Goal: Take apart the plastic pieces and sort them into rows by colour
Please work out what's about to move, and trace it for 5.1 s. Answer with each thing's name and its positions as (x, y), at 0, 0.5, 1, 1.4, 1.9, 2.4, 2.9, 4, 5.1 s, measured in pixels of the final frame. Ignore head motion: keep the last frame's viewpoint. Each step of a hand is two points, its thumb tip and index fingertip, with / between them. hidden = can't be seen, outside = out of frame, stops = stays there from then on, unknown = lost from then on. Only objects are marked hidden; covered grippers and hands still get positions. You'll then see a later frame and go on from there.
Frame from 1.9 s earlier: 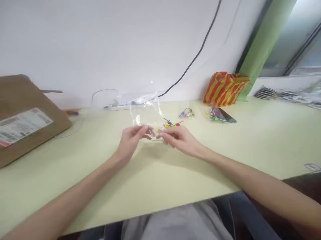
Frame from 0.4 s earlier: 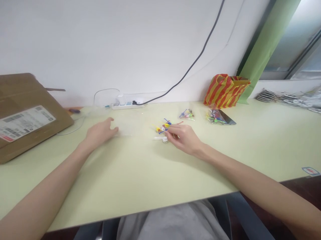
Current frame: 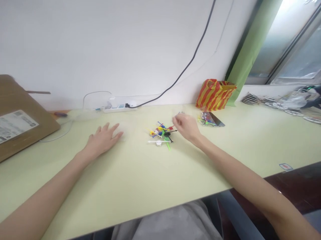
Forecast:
clear plastic bag: (179, 118) (179, 118) (181, 119) (189, 118) (177, 117) (168, 119) (166, 99) (146, 129) (149, 135)
left hand: (122, 133)/(119, 124) (119, 134)/(117, 131) (119, 134)/(117, 127) (120, 135)/(121, 128) (122, 135)/(122, 129) (123, 135)/(125, 130) (130, 129)/(134, 121) (140, 128)/(143, 132) (139, 129)/(141, 132)
right hand: (175, 119)/(176, 126) (181, 123)/(179, 115) (179, 123)/(176, 119) (188, 119)/(186, 115) (183, 108)/(184, 112) (174, 106)/(175, 111) (175, 77)/(179, 79) (168, 125)/(168, 133) (164, 130)/(163, 138)

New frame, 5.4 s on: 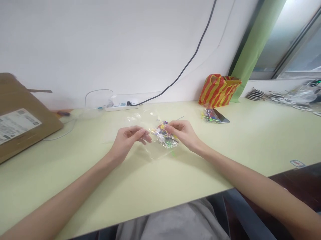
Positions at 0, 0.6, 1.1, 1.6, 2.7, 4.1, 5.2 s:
clear plastic bag: (153, 135) (131, 123) (112, 125) (119, 129) stops
clear plastic bag: (209, 115) (209, 115) (209, 115) (209, 115) (202, 115) (187, 115) (172, 100)
left hand: (147, 128)/(149, 135) (128, 118)/(129, 122) (109, 120)/(106, 129) (117, 126)/(115, 119) (129, 133)/(129, 125) stops
right hand: (165, 126)/(164, 134) (171, 120)/(168, 127) (173, 121)/(172, 128) (182, 115)/(180, 119) (198, 118)/(195, 114) (195, 99)/(196, 107) (171, 77)/(178, 83)

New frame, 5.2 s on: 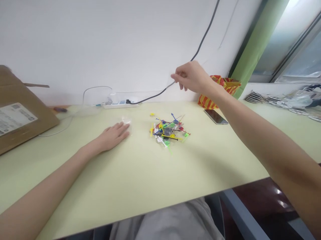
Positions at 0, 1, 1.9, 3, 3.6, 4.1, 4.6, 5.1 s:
clear plastic bag: (172, 100) (148, 121) hidden (120, 127) stops
pile of colourful plastic pieces: (168, 131) (168, 131) (168, 131) (168, 131) (168, 131) (168, 131) (167, 129) (167, 123)
yellow plastic piece: (152, 115) (152, 115) (152, 115) (146, 113) (161, 94) hidden hidden hidden
left hand: (128, 132)/(129, 125) (150, 130)/(153, 137) unknown
right hand: (171, 76)/(178, 82) (162, 127)/(163, 136) (165, 133)/(160, 123) (150, 119)/(146, 117) (165, 97)/(160, 97) (165, 119)/(162, 120) (163, 148)/(156, 129) (170, 128)/(165, 121)

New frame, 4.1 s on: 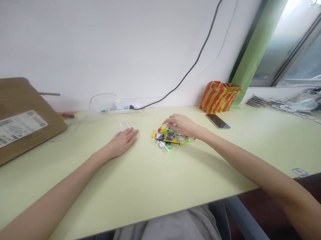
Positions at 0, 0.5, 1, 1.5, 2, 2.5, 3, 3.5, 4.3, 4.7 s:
pile of colourful plastic pieces: (170, 137) (172, 133) (171, 127) (170, 128) (171, 129) (170, 128) (174, 127) stops
green plastic stick: hidden hidden hidden hidden hidden hidden (170, 144) (169, 142) (168, 138) (166, 133)
left hand: (136, 137)/(138, 131) (159, 152)/(170, 140) (152, 145)/(161, 139) (151, 144)/(157, 136) (150, 145)/(159, 135) (151, 146)/(158, 145) (153, 145)/(161, 143) (153, 145)/(164, 142) (160, 144)/(159, 145) (160, 144)/(165, 134)
right hand: (168, 124)/(165, 125) (165, 153)/(159, 133) (173, 133)/(168, 125) (174, 130)/(168, 122) (173, 133)/(166, 127) (174, 129)/(169, 128) (174, 138)/(165, 141) (174, 136)/(168, 138) (164, 140)/(161, 138) (168, 134)/(163, 133)

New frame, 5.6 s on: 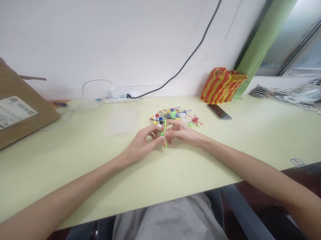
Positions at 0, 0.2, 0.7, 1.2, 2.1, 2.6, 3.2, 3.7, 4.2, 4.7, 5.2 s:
green plastic disc: (163, 134) (163, 137) (165, 142) (159, 131) (158, 131) (159, 133) (155, 129) (158, 132) (158, 137) (159, 132) (158, 132)
green plastic stick: (166, 135) (165, 137) (167, 140) (161, 134) (159, 135) (161, 135) (156, 128) (160, 134) (159, 132) (159, 130) (157, 130)
left hand: (165, 137)/(166, 135) (166, 141)/(165, 141) (170, 146)/(168, 148) (162, 136)/(158, 137) (161, 134)/(156, 138) (162, 136)/(159, 133) (157, 131)/(155, 132) (162, 136)/(159, 136) (161, 135)/(160, 140) (161, 134)/(161, 135) (162, 135)/(161, 134)
right hand: (165, 134)/(165, 133) (165, 138)/(164, 136) (167, 142)/(166, 139) (167, 132)/(156, 128) (172, 127)/(171, 129) (172, 127)/(167, 129) (173, 128)/(169, 132) (161, 138)/(157, 130) (160, 137)/(157, 136) (161, 134)/(162, 135) (162, 134)/(160, 134)

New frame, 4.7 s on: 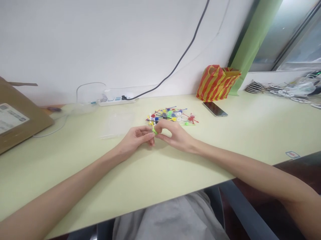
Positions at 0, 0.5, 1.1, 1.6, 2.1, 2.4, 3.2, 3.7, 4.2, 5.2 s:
green plastic disc: (154, 132) (154, 133) (156, 141) (154, 141) (157, 141) (153, 133) (157, 119) (163, 141) (163, 145) (168, 156)
green plastic stick: (154, 131) (153, 130) (158, 138) (164, 139) (163, 124) (171, 116) (176, 109) (164, 125) (161, 127) (163, 123)
left hand: (156, 134)/(157, 136) (157, 135)/(157, 134) (159, 143)/(159, 144) (159, 145)/(158, 146) (159, 144)/(159, 141) (156, 136)/(157, 134) (162, 121)/(160, 119) (164, 145)/(164, 143) (163, 147)/(166, 147) (158, 132)/(163, 129)
right hand: (156, 135)/(157, 135) (157, 134)/(156, 135) (157, 148)/(161, 142) (162, 149)/(163, 146) (164, 130)/(168, 128) (173, 121)/(177, 122) (177, 110)/(176, 114) (162, 128)/(168, 133) (162, 131)/(162, 132) (167, 124)/(167, 125)

